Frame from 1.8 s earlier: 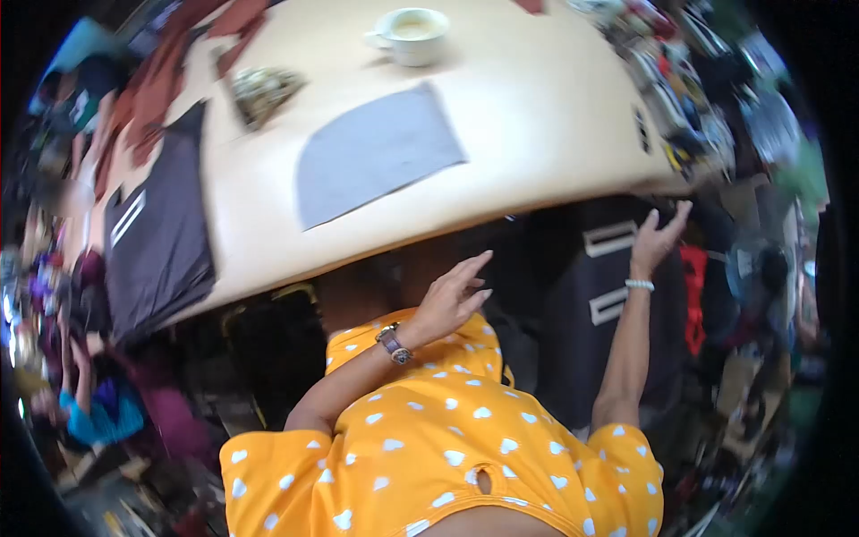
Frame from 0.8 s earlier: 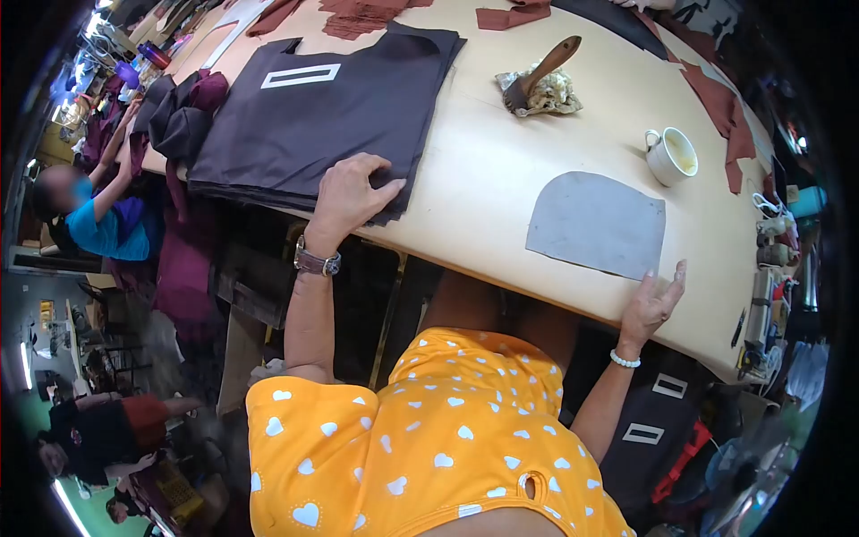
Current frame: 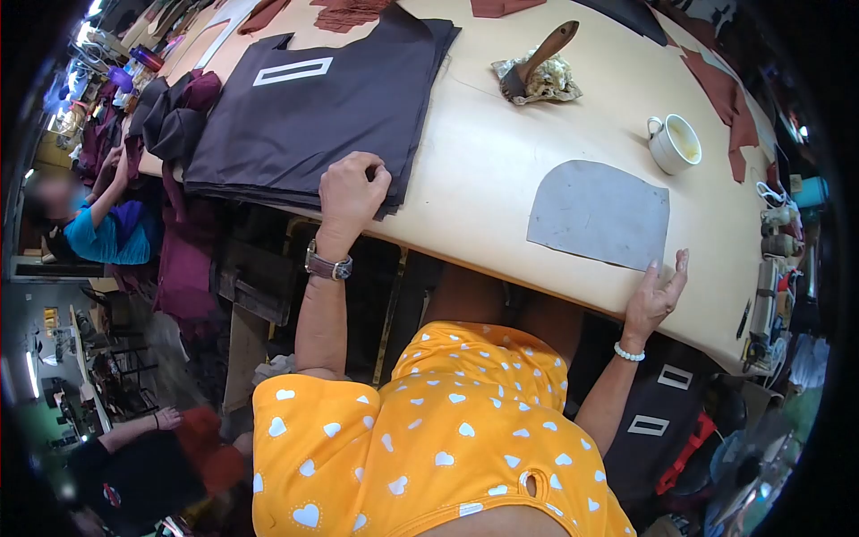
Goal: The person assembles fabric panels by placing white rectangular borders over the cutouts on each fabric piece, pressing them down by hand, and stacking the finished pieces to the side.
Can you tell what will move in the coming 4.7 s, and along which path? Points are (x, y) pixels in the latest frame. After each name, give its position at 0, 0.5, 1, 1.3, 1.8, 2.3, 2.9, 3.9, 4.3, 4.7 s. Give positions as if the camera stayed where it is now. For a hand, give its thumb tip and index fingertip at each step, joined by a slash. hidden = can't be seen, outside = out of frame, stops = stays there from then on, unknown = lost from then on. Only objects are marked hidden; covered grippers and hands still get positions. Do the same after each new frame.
dark fabric panel with white rectangular border: (306, 107) (306, 106) (306, 107) (306, 107) (306, 108) (306, 109) (306, 108) (319, 104) (361, 149) (504, 213)
left hand: (383, 167)/(378, 166) (387, 169)/(382, 167) (395, 170)/(385, 167) (385, 171)/(378, 166) (391, 178)/(381, 171) (395, 183)/(385, 175) (378, 175)/(377, 168) (389, 185)/(408, 160) (449, 256)/(469, 242) (574, 357)/(592, 321)

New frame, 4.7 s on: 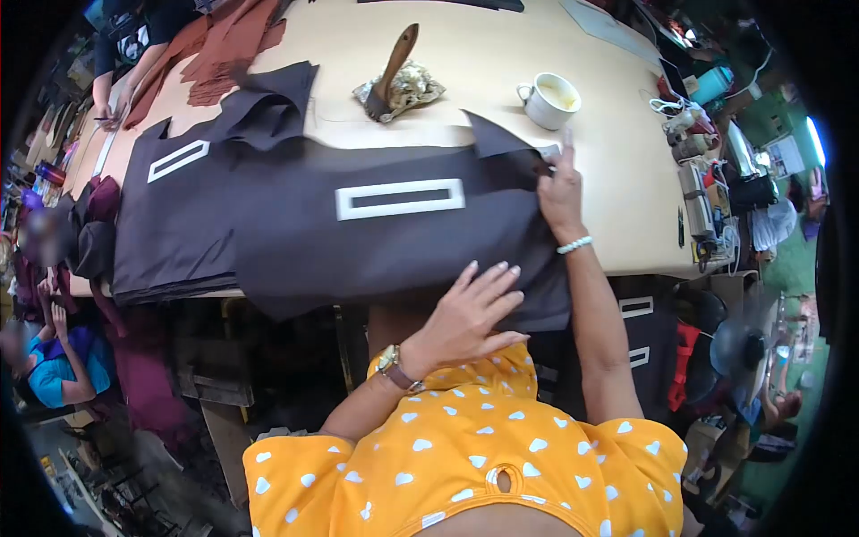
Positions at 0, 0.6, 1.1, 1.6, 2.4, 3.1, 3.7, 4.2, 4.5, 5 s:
dark fabric panel with white rectangular border: (403, 228) (490, 220) (494, 215) (490, 221) (490, 221) (490, 221) (490, 221) (490, 221) (490, 221) (499, 223)
left hand: (516, 335)/(520, 295) (477, 256)/(465, 208) (477, 257)/(465, 209) (476, 257)/(464, 208) (476, 256)/(463, 210) (471, 257)/(458, 211) (392, 237)/(368, 202) (391, 236)/(368, 202) (391, 237)/(368, 203) (370, 195)/(347, 194)
right hand: (546, 171)/(570, 128) (610, 171)/(632, 141) (532, 106)/(557, 93) (581, 120)/(566, 105) (568, 223)/(547, 187) (558, 210)/(559, 178) (545, 219)/(535, 180) (484, 224)/(470, 185) (470, 226)/(450, 192) (607, 186)/(633, 173)

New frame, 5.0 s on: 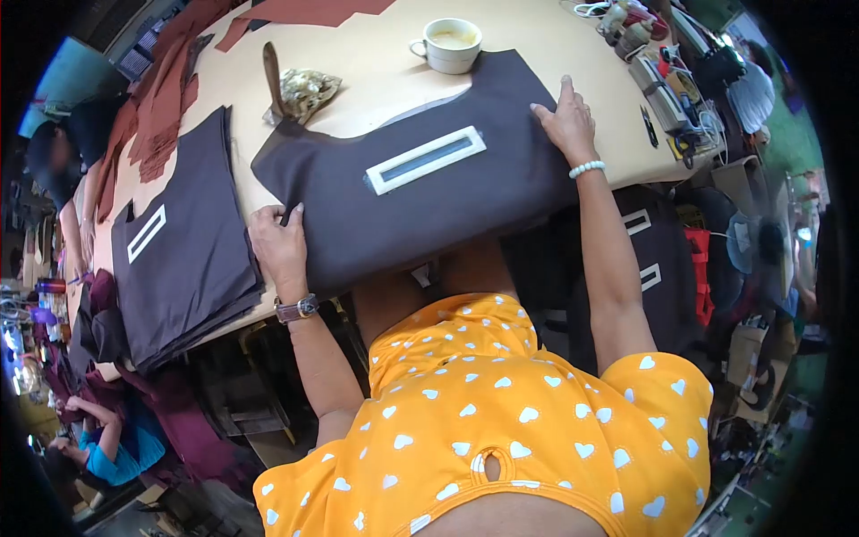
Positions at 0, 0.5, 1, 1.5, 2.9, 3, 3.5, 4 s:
dark fabric panel with white rectangular border: (424, 187) (464, 191) (602, 305) (654, 412) (652, 346) stops
left hand: (299, 206)/(280, 213) (287, 221)/(278, 178) (503, 281)/(526, 231) (589, 400)/(617, 371) (453, 250)/(438, 220) (346, 240)/(329, 220) (237, 224)/(227, 221) (235, 223)/(229, 222)
right hand: (541, 107)/(566, 84) (543, 93)/(566, 67) (686, 293)/(706, 267) (727, 379)/(743, 365) (539, 171)/(573, 131) (476, 177)/(500, 125) (445, 187)/(455, 141) (447, 188)/(451, 142)

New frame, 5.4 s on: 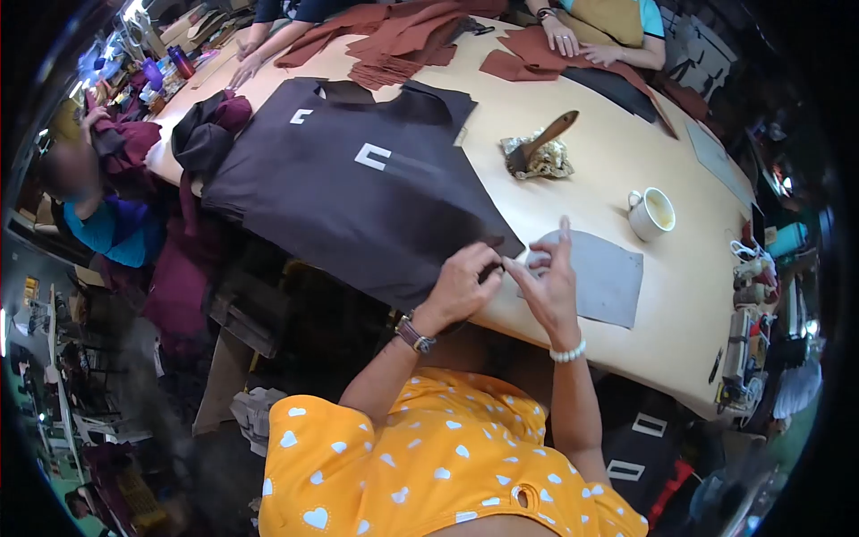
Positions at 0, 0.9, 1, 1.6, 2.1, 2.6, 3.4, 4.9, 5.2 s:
dark fabric panel with white rectangular border: (376, 199) (558, 297) (561, 295) (560, 288) stops
left hand: (497, 272)/(496, 262) (536, 303)/(538, 271) (533, 299)/(535, 263) (537, 303)/(540, 265) (537, 302)/(538, 265) (538, 301)/(537, 265) (537, 303)/(536, 267) (483, 267)/(469, 238) (486, 227)/(467, 209)
right hand: (521, 264)/(560, 221) (664, 290)/(689, 269) (666, 286)/(690, 265) (663, 230)/(678, 217) (638, 212)/(657, 217) (663, 243)/(655, 231) (615, 308)/(622, 284) (542, 278)/(547, 242) (549, 288)/(532, 257)

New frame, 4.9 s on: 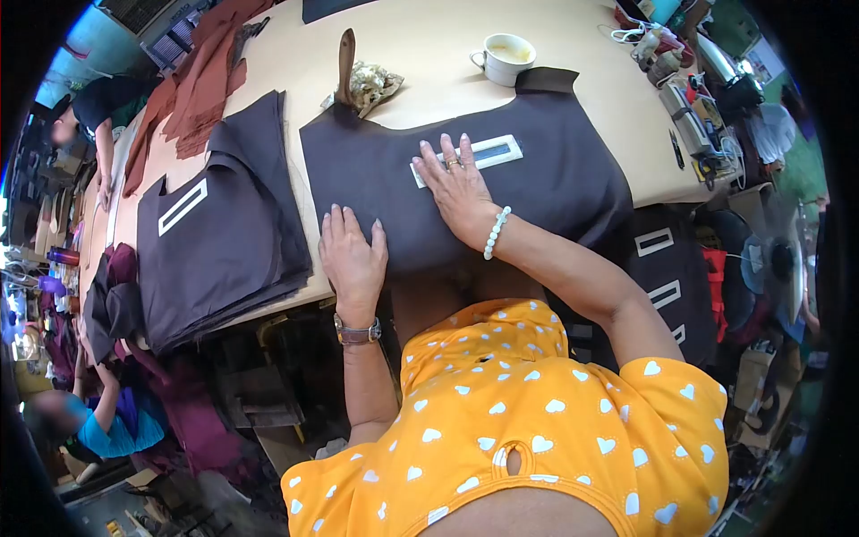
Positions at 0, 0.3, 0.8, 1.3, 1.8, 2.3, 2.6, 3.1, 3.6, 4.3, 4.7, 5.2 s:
dark fabric panel with white rectangular border: (458, 187) (458, 187) (469, 190) (529, 213) (665, 374) (650, 276) (640, 268) (630, 272) (654, 264) (654, 265) stops
left hand: (374, 224)/(344, 210) (353, 189)/(325, 188) (348, 171)/(314, 167) (419, 217)/(428, 160) (629, 337)/(660, 304) (598, 272)/(602, 235) (585, 253)/(590, 220) (564, 274)/(576, 257) (601, 264)/(601, 230) (599, 266)/(600, 232) (606, 279)/(612, 244) (376, 221)/(364, 199)
right hand: (438, 191)/(417, 157) (450, 195)/(414, 180) (575, 122)/(607, 104) (644, 172)/(666, 148) (734, 362)/(747, 345) (707, 234)/(722, 226) (700, 219)/(712, 212) (673, 251)/(703, 235) (687, 276)/(708, 268) (705, 304)/(724, 291) (697, 249)/(723, 248) (491, 189)/(517, 139)

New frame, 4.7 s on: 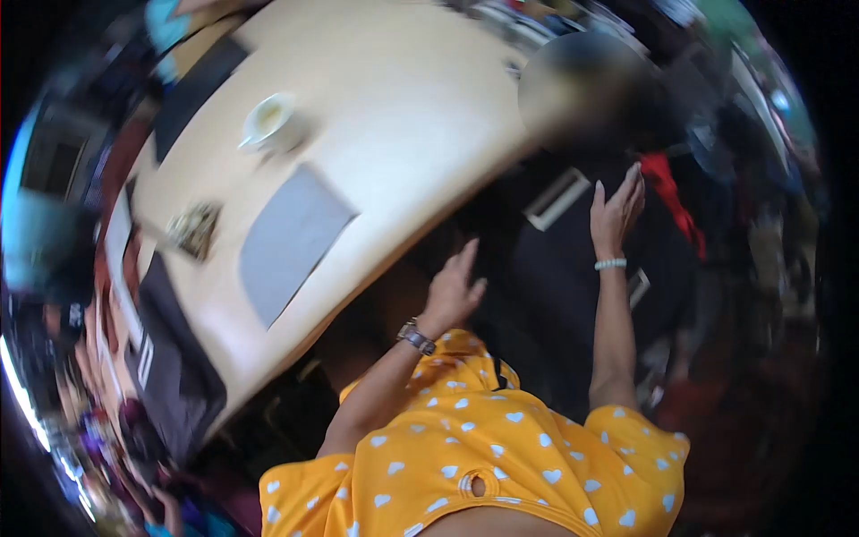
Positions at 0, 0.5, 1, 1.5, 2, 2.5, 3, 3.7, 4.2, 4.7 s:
dark fabric panel with white rectangular border: (169, 364) (169, 364) (164, 375) (165, 373) (158, 382) (192, 366) (269, 315) (285, 279) stops
left hand: (482, 282)/(473, 240) (224, 348)/(207, 338) (192, 342)/(180, 346) (177, 357)/(183, 357) (144, 354)/(148, 352) (248, 341)/(246, 337) (323, 322)/(315, 308) (280, 309)/(261, 287) (279, 309)/(259, 288) (279, 309)/(249, 290)
right hand: (603, 181)/(637, 163) (282, 282)/(264, 237) (286, 268)/(275, 228) (288, 267)/(278, 227) (288, 266)/(276, 229) (227, 299)/(202, 254) (317, 186)/(304, 145) (323, 90)/(322, 51) (242, 145)/(259, 114) (283, 165)/(271, 169)

